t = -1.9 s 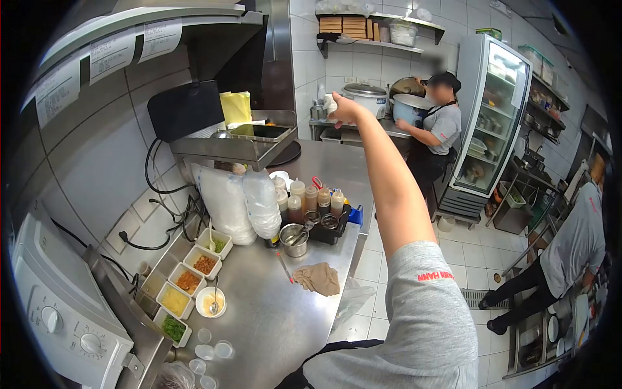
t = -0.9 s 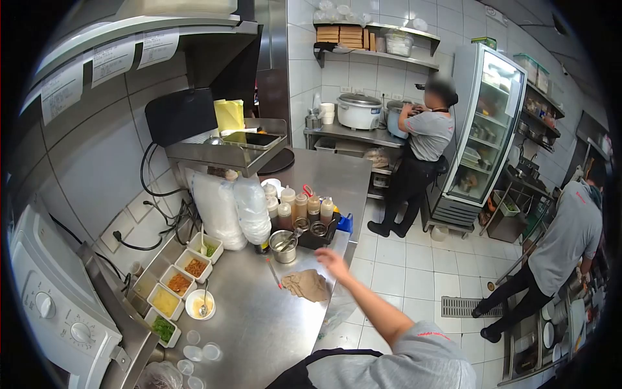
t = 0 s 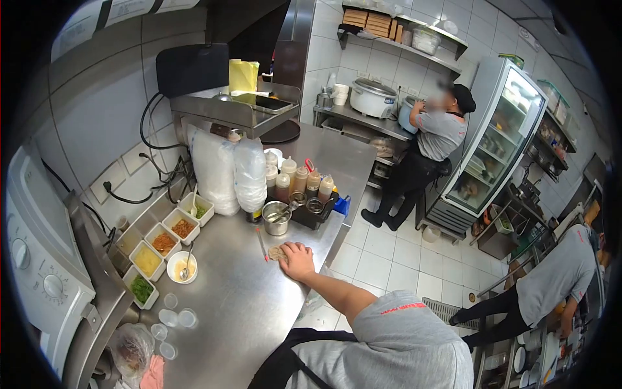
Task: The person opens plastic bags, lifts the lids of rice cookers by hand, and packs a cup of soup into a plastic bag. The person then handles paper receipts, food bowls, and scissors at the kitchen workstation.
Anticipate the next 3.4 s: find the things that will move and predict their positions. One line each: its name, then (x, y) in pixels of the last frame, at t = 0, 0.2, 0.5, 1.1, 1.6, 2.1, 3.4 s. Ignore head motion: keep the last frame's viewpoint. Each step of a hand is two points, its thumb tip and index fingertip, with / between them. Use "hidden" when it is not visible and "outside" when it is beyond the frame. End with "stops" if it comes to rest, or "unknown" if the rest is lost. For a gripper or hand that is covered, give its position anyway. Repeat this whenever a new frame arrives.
left hand: (223, 372)/(236, 353) (219, 372)/(233, 351) (211, 364)/(224, 343) (207, 357)/(221, 335) (200, 353)/(214, 330) (194, 344)/(210, 321) (176, 353)/(167, 343)

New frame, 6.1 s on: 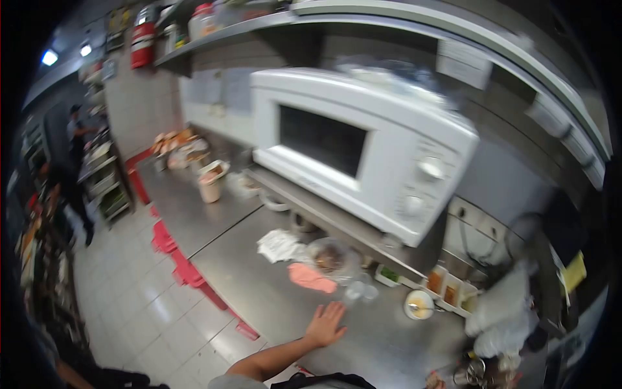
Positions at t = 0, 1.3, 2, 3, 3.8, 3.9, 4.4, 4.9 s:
colorful printed snack packet: hidden outside (503, 388) stops
left hand: (346, 327)/(343, 306) (407, 379)/(415, 366) (410, 377)/(418, 367) (408, 374)/(415, 364) unknown
right hand: (427, 388)/(438, 382) outside outside outside/(518, 380) outside/(510, 388) outside/(512, 388) outside (504, 388)/(504, 387)

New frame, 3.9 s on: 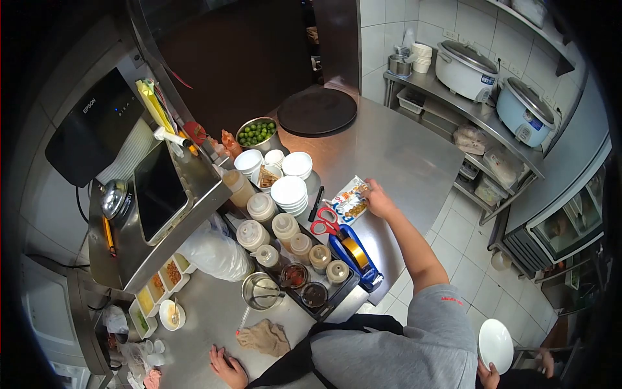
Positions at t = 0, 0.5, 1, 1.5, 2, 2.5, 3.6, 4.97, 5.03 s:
colorful printed snack packet: (351, 200) (355, 199) (355, 197) (338, 192) (334, 200) (339, 200) (339, 200) hidden hidden
left hand: (231, 360)/(222, 350) (231, 361)/(222, 351) (228, 359)/(221, 351) (228, 361)/(220, 352) (222, 363)/(215, 357) (227, 353)/(239, 350) (261, 339)/(262, 352) unknown
right hand: (368, 197)/(363, 196) (363, 211)/(364, 212) (356, 206)/(356, 202) (344, 201)/(343, 196) (346, 194)/(347, 193) (249, 368)/(236, 362) (275, 340)/(270, 333) unknown

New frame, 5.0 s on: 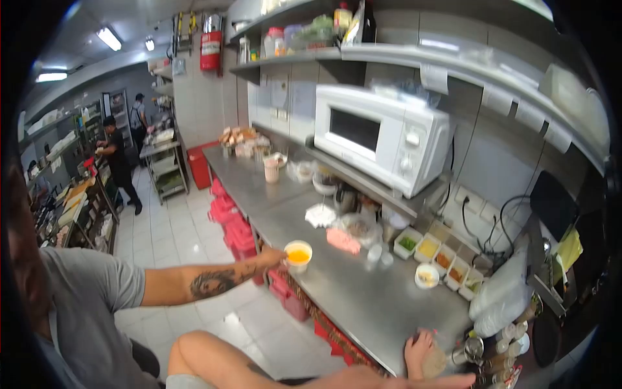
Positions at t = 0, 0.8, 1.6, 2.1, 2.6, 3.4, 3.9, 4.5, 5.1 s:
white paper cup of orange soup: (297, 256) (297, 256) (321, 264) (369, 296) (382, 293) (383, 286) stops
left hand: (388, 367)/(463, 384) (357, 266)/(342, 237) (330, 258)/(313, 228) (369, 288)/(367, 254) (373, 276)/(385, 251) (425, 85)/(432, 80) (405, 104)/(406, 98) (410, 94)/(409, 92) (409, 126)/(411, 113)
right hand: (414, 339)/(421, 329) (425, 344)/(431, 336) (424, 346)/(432, 344) (427, 347)/(431, 348) (427, 346)/(431, 348) (428, 344)/(433, 346) (431, 338)/(438, 342) (443, 326)/(451, 323) (586, 109)/(585, 105)

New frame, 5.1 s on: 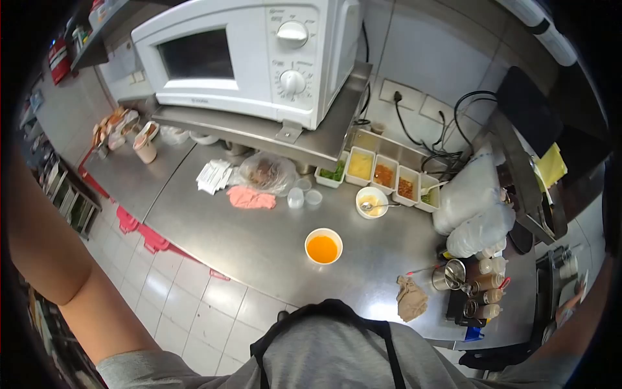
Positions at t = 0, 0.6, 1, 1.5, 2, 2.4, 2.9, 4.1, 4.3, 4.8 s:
clear round plastic lid: hidden hidden hidden hidden hidden (357, 234) (322, 246) hidden hidden (327, 248)

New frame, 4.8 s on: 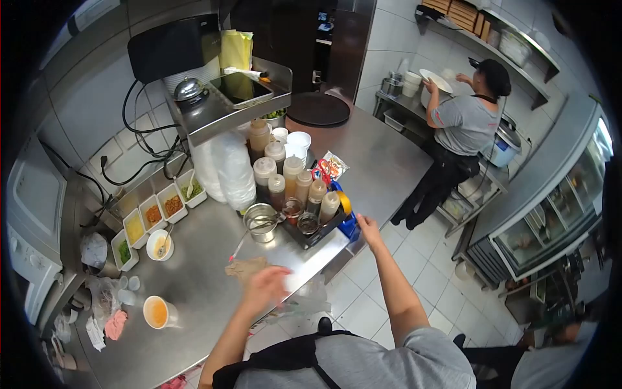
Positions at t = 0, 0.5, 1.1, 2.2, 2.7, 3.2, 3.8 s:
white paper cup of orange soup: (159, 312) (159, 312) (159, 312) (163, 304) (152, 307) (148, 321) (136, 324)
clear round plastic lid: (155, 311) (155, 311) (155, 311) (163, 303) (153, 306) (148, 320) (135, 323)
left hand: (278, 275)/(286, 275) (354, 225)/(361, 229) (365, 229)/(364, 229) (149, 314)/(149, 314) (140, 305)/(149, 298) (128, 316)/(128, 313) (125, 318)/(117, 313)
right hand: (355, 217)/(357, 219) (394, 268)/(399, 270) (386, 278)/(386, 285) (164, 287)/(169, 294) (158, 280)/(157, 273) (214, 137)/(224, 127) (168, 125)/(168, 127)

